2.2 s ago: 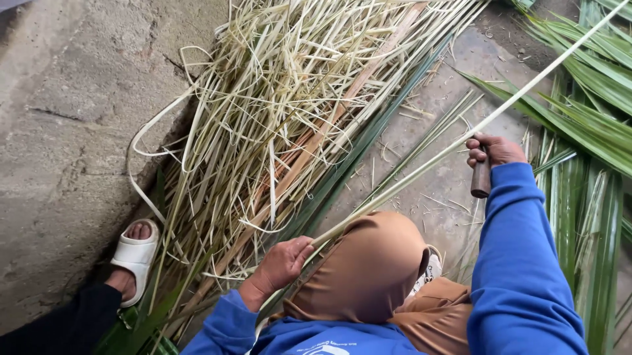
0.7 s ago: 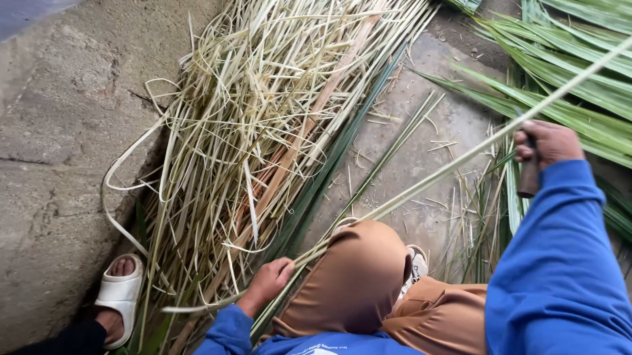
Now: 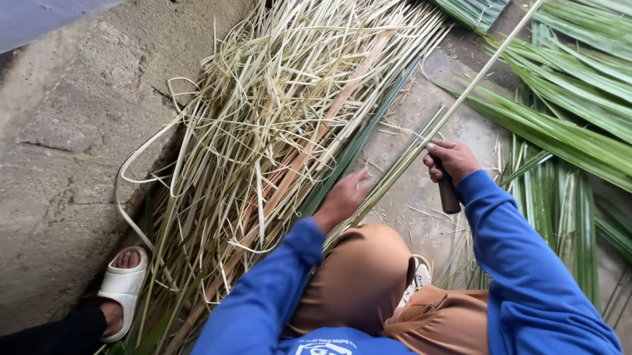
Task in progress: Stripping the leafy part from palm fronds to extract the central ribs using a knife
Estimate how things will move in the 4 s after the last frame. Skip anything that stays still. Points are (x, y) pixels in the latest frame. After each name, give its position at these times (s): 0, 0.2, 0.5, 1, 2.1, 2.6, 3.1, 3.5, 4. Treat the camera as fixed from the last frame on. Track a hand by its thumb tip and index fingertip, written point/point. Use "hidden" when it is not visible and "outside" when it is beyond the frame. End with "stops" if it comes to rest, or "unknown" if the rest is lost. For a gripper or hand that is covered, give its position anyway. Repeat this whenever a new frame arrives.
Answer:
wooden-handled knife: (441, 176) (445, 178) (447, 177) (447, 172) (554, 169) (506, 168) (455, 180) (460, 183) (442, 195)
long pale palm rib strip: (430, 136) (447, 123) (441, 130) (437, 129) (458, 173) (415, 187) (405, 176) (431, 155) (430, 151)
left hand: (368, 187)/(367, 174) (410, 159)/(416, 160) (411, 164)/(416, 171) (408, 167)/(414, 173) (367, 219)/(370, 228) (294, 270)/(295, 278) (334, 237)/(330, 219) (406, 180)/(410, 180) (406, 172)/(410, 175)
right hand: (428, 145)/(426, 144) (433, 148)/(430, 147) (431, 149)/(430, 149) (437, 142)/(436, 145) (557, 132)/(556, 134) (500, 138)/(497, 138) (444, 150)/(441, 146) (447, 152)/(446, 149) (427, 164)/(425, 159)

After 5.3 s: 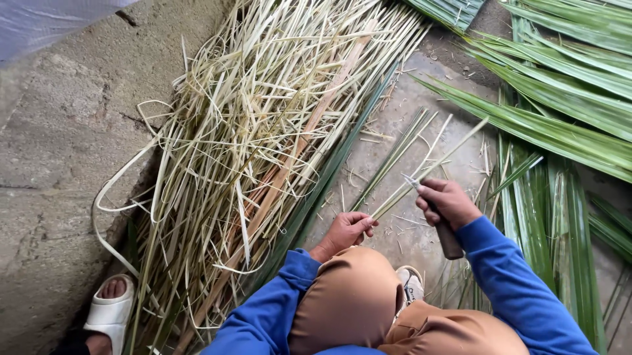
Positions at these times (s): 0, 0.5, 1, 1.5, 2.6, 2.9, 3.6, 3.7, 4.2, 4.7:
wooden-handled knife: (440, 220) (487, 186) (472, 192) (472, 205) (456, 222) (437, 234) (439, 235) (439, 235) (448, 231) (476, 176)
long pale palm rib strip: (403, 192) (412, 196) (405, 203) (405, 209) (427, 168) (436, 179) hidden hidden hidden hidden
dark green palm rib strip: hidden hidden hidden hidden hidden hidden hidden hidden (329, 177) (389, 201)
left hand: (370, 220)/(375, 226) (371, 227)/(377, 230) (368, 228)/(372, 232) (272, 147)/(273, 149) (412, 195)/(411, 191) (423, 197)/(416, 197) (326, 116)/(286, 89) (315, 111)/(292, 91) (352, 163)/(354, 158) (372, 212)/(373, 209)
right hand: (425, 188)/(420, 185) (484, 151)/(482, 153) (469, 161)/(463, 160) (469, 174)/(463, 173) (437, 197)/(450, 182) (411, 216)/(422, 195) (418, 221)/(417, 208) (418, 220)/(419, 209) (441, 199)/(431, 203) (475, 154)/(471, 150)

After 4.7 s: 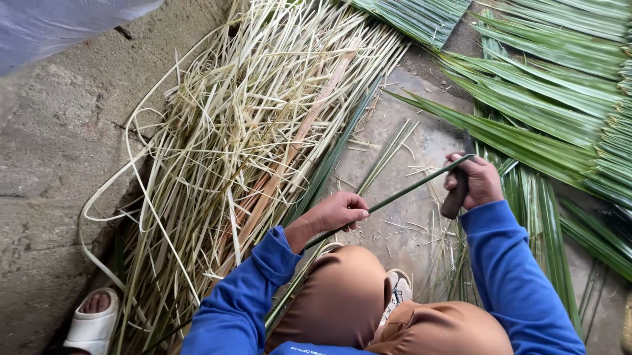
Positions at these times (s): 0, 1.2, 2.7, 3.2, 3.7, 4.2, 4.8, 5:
wooden-handled knife: (460, 179) (454, 189) (501, 205) (508, 223) (503, 223) (502, 226) (503, 233) (499, 231)
dark green palm rib strip: (380, 205) (397, 197) (424, 233) (428, 254) stops
left hand: (365, 215)/(365, 213) (389, 208)/(392, 201) (411, 242)/(412, 237) (412, 263)/(415, 262) (414, 263)/(413, 258) stops
right hand: (458, 159)/(454, 155) (450, 157)/(443, 166) (474, 210)/(471, 207) (474, 229)/(481, 225) (471, 226)/(482, 232) (468, 223)/(481, 236) (470, 221)/(482, 241) (469, 221)/(481, 241)

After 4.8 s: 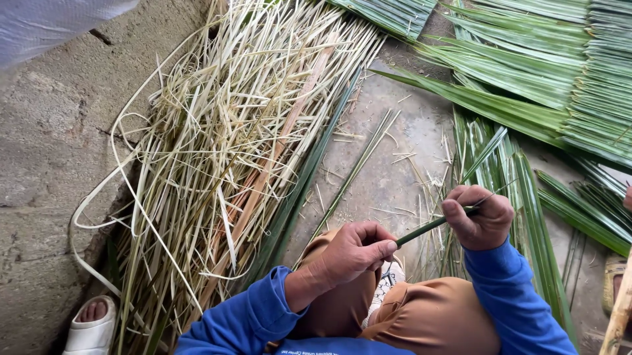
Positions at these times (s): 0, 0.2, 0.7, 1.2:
wooden-handled knife: (476, 207) (473, 206) (474, 207) (462, 195)
right hand: (445, 199)/(458, 218) (444, 199)/(457, 218) (443, 196)/(457, 219) (419, 210)/(440, 204)

